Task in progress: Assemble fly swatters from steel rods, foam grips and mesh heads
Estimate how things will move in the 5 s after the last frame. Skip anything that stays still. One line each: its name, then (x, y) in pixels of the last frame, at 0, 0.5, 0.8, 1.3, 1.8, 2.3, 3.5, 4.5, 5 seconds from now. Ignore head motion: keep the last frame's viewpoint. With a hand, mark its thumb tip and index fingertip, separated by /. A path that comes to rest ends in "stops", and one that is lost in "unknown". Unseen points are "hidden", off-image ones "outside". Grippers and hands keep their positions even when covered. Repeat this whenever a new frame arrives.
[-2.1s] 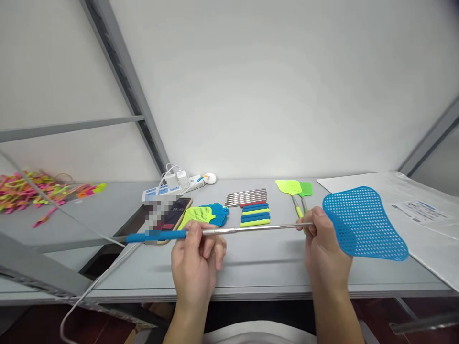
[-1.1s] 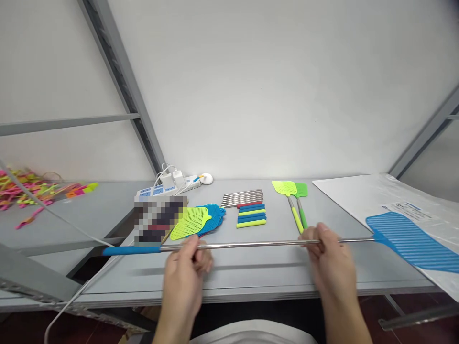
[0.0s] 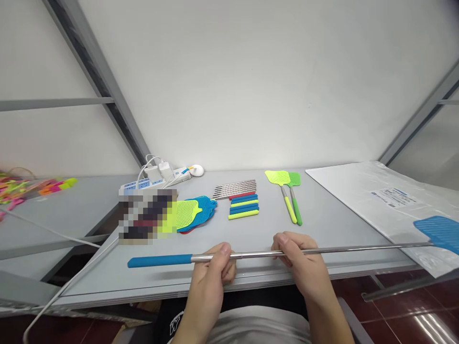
blue fly swatter: (305, 251) (286, 244) (283, 239) (280, 233) (290, 231) (294, 235) (301, 247) (274, 234) (303, 251)
left hand: (224, 241)/(216, 274) (179, 235)/(178, 269) (183, 234)/(190, 257) (187, 234)/(193, 244) (200, 232)/(210, 238) (169, 230)/(183, 245) (194, 242)/(218, 263) (169, 237)/(194, 248) (203, 241)/(226, 260)
right hand: (283, 234)/(290, 260) (321, 223)/(333, 250) (311, 222)/(311, 244) (311, 220)/(305, 227) (307, 221)/(298, 230) (311, 225)/(303, 233) (270, 254)/(274, 252) (280, 249)/(285, 244) (273, 255)/(276, 255)

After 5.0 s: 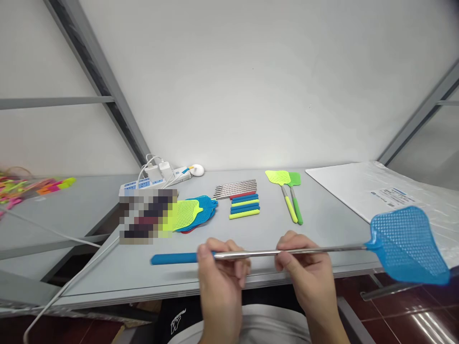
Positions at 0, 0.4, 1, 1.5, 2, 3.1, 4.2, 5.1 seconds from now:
blue fly swatter: (305, 250) (320, 270) (321, 273) (275, 236) (264, 242) (321, 210) (305, 192) (301, 191)
left hand: (205, 241)/(228, 260) (230, 238)/(252, 264) (221, 245)/(246, 269) (191, 240)/(215, 249) (213, 248)/(237, 256) (288, 270)/(284, 270) (291, 248)/(291, 237) (295, 251)/(290, 241)
right hand: (275, 255)/(278, 255) (262, 266)/(271, 265) (262, 268)/(264, 265) (325, 241)/(302, 235) (285, 243)/(263, 253) (315, 217)/(300, 237) (300, 204)/(306, 199) (255, 188)/(257, 180)

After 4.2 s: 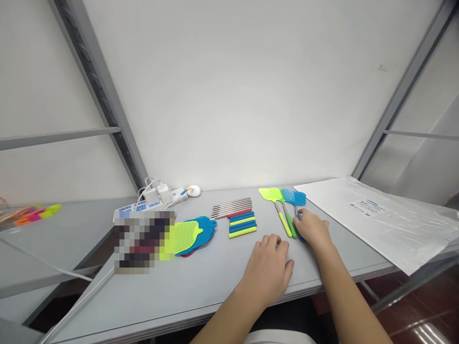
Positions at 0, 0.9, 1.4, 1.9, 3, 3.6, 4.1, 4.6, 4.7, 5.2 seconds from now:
telescopic steel rod: (232, 201) (232, 201) hidden hidden (294, 244) (287, 250) (272, 258) (246, 285) (246, 284) (236, 280)
neon yellow foam grip: (243, 232) (243, 232) (243, 232) (243, 237) (230, 267) (235, 269) (231, 281) (206, 296) (208, 295) (211, 293)
left hand: (291, 261)/(289, 250) (294, 264)/(289, 255) (254, 249)/(253, 245) (240, 253)/(237, 239) (234, 266)/(236, 253) (242, 272)/(243, 253) (203, 265)/(218, 251) (168, 259)/(194, 260) (171, 259)/(200, 261) (209, 260)/(215, 264)
right hand: (293, 218)/(298, 213) (252, 206)/(254, 198) unknown

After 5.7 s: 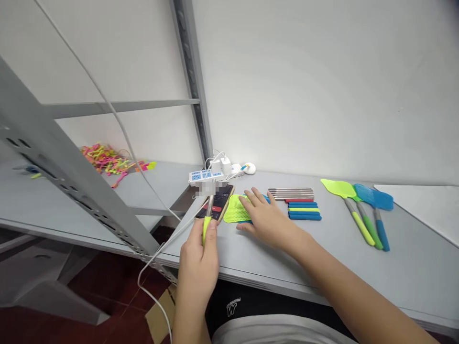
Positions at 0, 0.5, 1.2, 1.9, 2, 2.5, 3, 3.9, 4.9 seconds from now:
telescopic steel rod: (210, 205) (218, 209) (328, 251) (339, 262) (337, 263) (338, 266) (360, 255) (360, 279) (397, 304)
neon yellow foam grip: (206, 231) (211, 235) (305, 270) (313, 276) (313, 278) (311, 277) (327, 259) (304, 267) (283, 256)
neon yellow mesh swatter head: (239, 208) (245, 212) (420, 218) (418, 228) (416, 230) (421, 243) (443, 246) outside outside
left hand: (216, 222)/(220, 226) (223, 224)/(224, 232) (324, 266)/(318, 280) (335, 281)/(331, 286) (335, 281)/(329, 289) (332, 281)/(329, 287) (352, 266)/(339, 274) (343, 262)/(359, 276) (337, 261)/(342, 280)
right hand: (239, 223)/(241, 196) (251, 223)/(248, 215) (425, 238)/(420, 239) (444, 252)/(433, 254) (441, 253)/(429, 255) (396, 248)/(382, 261) (405, 246)/(394, 258) (380, 272)/(371, 303) (359, 276)/(362, 307)

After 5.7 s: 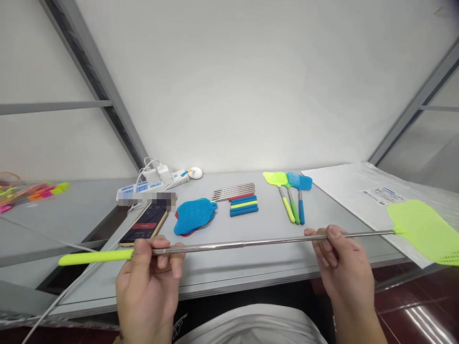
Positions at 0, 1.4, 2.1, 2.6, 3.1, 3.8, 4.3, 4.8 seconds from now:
telescopic steel rod: (265, 243) (285, 241) (281, 261) (288, 252) (276, 222) (279, 184) (267, 186) (255, 188)
neon yellow foam grip: (100, 256) (115, 260) (117, 245) (124, 256) (121, 231) (170, 186) (151, 199) (149, 186)
neon yellow mesh swatter head: (427, 232) (441, 218) hidden hidden hidden (348, 149) hidden hidden
left hand: (147, 238)/(165, 246) (155, 241)/(177, 252) (211, 240)/(234, 251) (160, 240)/(182, 253) (148, 220)/(158, 230) (190, 184)/(183, 197) (159, 187)/(160, 196) (159, 177)/(155, 183)
right hand: (327, 228)/(330, 254) (313, 227)/(315, 256) (275, 250)/(289, 278) (308, 237)/(320, 265) (307, 210)/(314, 235) (284, 177)/(280, 189) unknown

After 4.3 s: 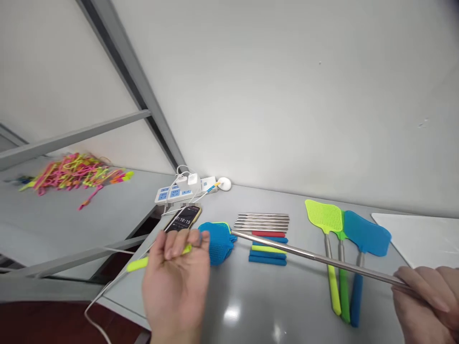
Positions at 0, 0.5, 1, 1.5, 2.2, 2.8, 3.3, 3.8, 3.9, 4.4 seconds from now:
telescopic steel rod: (307, 288) (285, 285) (315, 284) (363, 266) (284, 267) (254, 253) (266, 258) (315, 284) (345, 284) (414, 285)
neon yellow foam grip: (154, 260) (158, 235) (204, 244) (206, 238) (157, 229) (186, 232) (200, 248) (273, 284) (310, 298) outside
neon yellow mesh swatter head: hidden hidden hidden hidden outside (379, 307) (400, 286) (408, 294) (431, 266) (414, 237)
left hand: (169, 236)/(164, 257) (173, 219)/(163, 238) (216, 223)/(218, 250) (227, 221)/(236, 231) (148, 218)/(153, 227) (186, 221)/(184, 231) (190, 223)/(199, 230) (276, 275)/(273, 277) (295, 290)/(297, 303) (284, 297)/(298, 306)

